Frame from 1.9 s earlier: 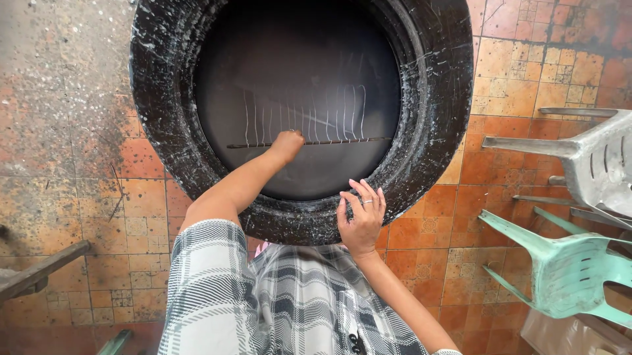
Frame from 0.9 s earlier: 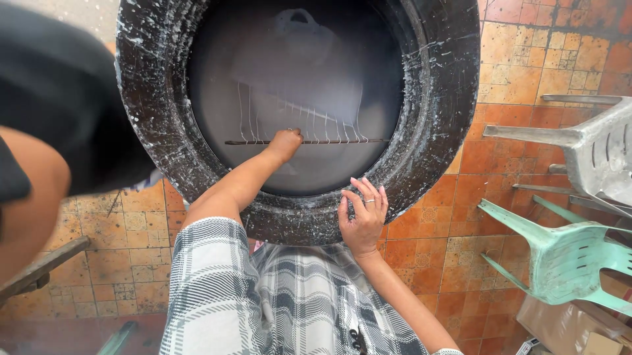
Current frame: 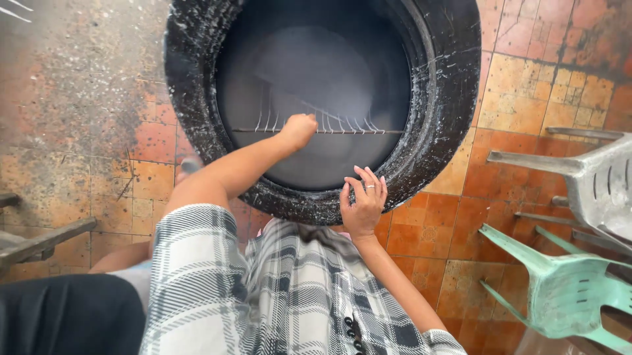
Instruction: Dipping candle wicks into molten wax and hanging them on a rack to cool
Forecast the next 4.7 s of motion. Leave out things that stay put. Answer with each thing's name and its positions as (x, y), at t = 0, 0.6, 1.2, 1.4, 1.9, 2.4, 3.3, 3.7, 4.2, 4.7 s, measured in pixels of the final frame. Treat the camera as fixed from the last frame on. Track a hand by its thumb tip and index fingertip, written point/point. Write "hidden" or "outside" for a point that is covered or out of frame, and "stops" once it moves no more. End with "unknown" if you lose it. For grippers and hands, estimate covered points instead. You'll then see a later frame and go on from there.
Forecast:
wooden rod with white wicks: (318, 131) (361, 62) (353, 94) (345, 100) (349, 116) (360, 146) (317, 164) (300, 181) (319, 169) (336, 176)
left hand: (310, 128)/(310, 130) (332, 49)/(346, 57) (322, 57)/(331, 71) (316, 63)/(320, 77) (323, 83)/(318, 96) (329, 114)/(312, 147) unknown
right hand: (347, 184)/(346, 181) (350, 202)/(350, 194) (500, 154)/(505, 145) (488, 159)/(496, 148) (482, 191)/(496, 132) (456, 172)/(452, 163) (417, 194)/(416, 184) (397, 196)/(395, 185) (470, 230)/(468, 226) (423, 188)/(430, 180)

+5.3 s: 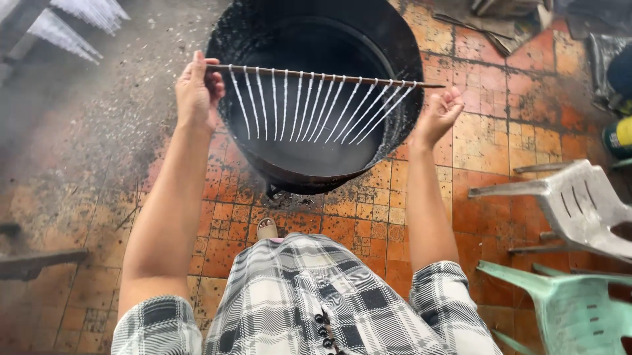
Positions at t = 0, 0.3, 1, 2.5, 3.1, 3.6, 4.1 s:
wooden rod with white wicks: (322, 77) (317, 80) (324, 107) (327, 102) (327, 102) (334, 97) (342, 92)
left hand: (199, 53)/(215, 63) (194, 61)/(209, 70) (218, 91)/(231, 100) (215, 84)/(229, 91) (215, 81)/(231, 89) (215, 79)/(230, 87) (216, 77)/(232, 84)
right hand: (435, 97)/(443, 94) (431, 89)/(439, 85) (431, 112)/(437, 111) (403, 109)/(437, 108) (403, 109)/(436, 109) (418, 104)/(447, 104) (440, 97)/(462, 96)

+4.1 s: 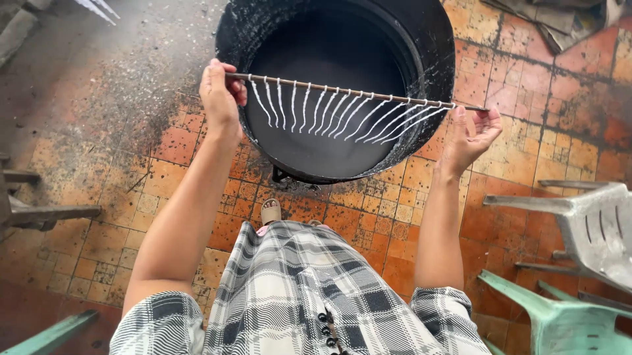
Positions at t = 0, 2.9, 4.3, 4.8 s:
wooden rod with white wicks: (353, 93) outside outside outside
left hand: (214, 63)/(232, 72) outside outside outside
right hand: (463, 109)/(490, 111) outside outside outside

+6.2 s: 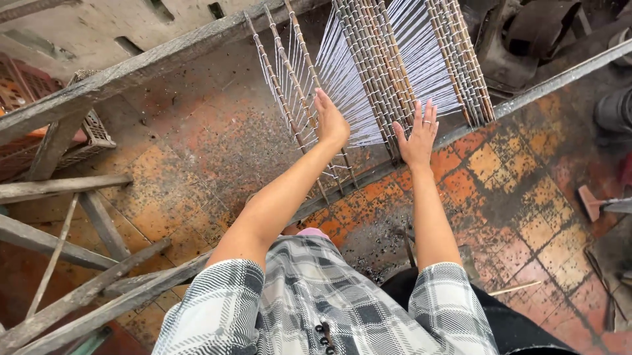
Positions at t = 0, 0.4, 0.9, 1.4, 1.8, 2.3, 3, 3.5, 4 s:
wooden rod with white wicks: (304, 101) (304, 101) (304, 101) (304, 101) (306, 105) (317, 102) (358, 95) (367, 97) (366, 89)
wooden rod with white wicks: (321, 94) (338, 93) (361, 91) (368, 94) (368, 91) (368, 91) (368, 91) hidden hidden
left hand: (344, 125)/(318, 89) (349, 113)/(330, 81) (367, 100)/(351, 69) (367, 96)/(352, 66) (330, 109)/(303, 82) (324, 111)/(310, 81) (358, 92)/(343, 64) (362, 90)/(347, 63) (350, 85)/(338, 62)
right hand: (394, 123)/(419, 102) (404, 117)/(420, 101) stops

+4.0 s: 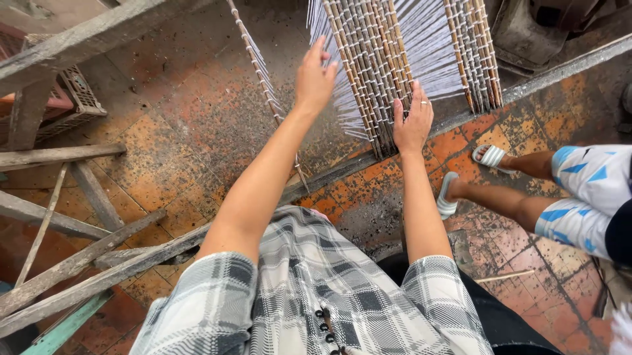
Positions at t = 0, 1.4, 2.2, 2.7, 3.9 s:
wooden rod with white wicks: (267, 94) (310, 83) (330, 81) stops
left hand: (333, 65)/(321, 37) (317, 97)/(311, 99) (334, 88)/(330, 89) (323, 91)/(319, 92) (166, 206)/(171, 199)
right hand: (397, 101)/(416, 83) (363, 134)/(387, 114) (383, 140)/(399, 121) (387, 170)/(404, 156) (288, 320)/(296, 318)

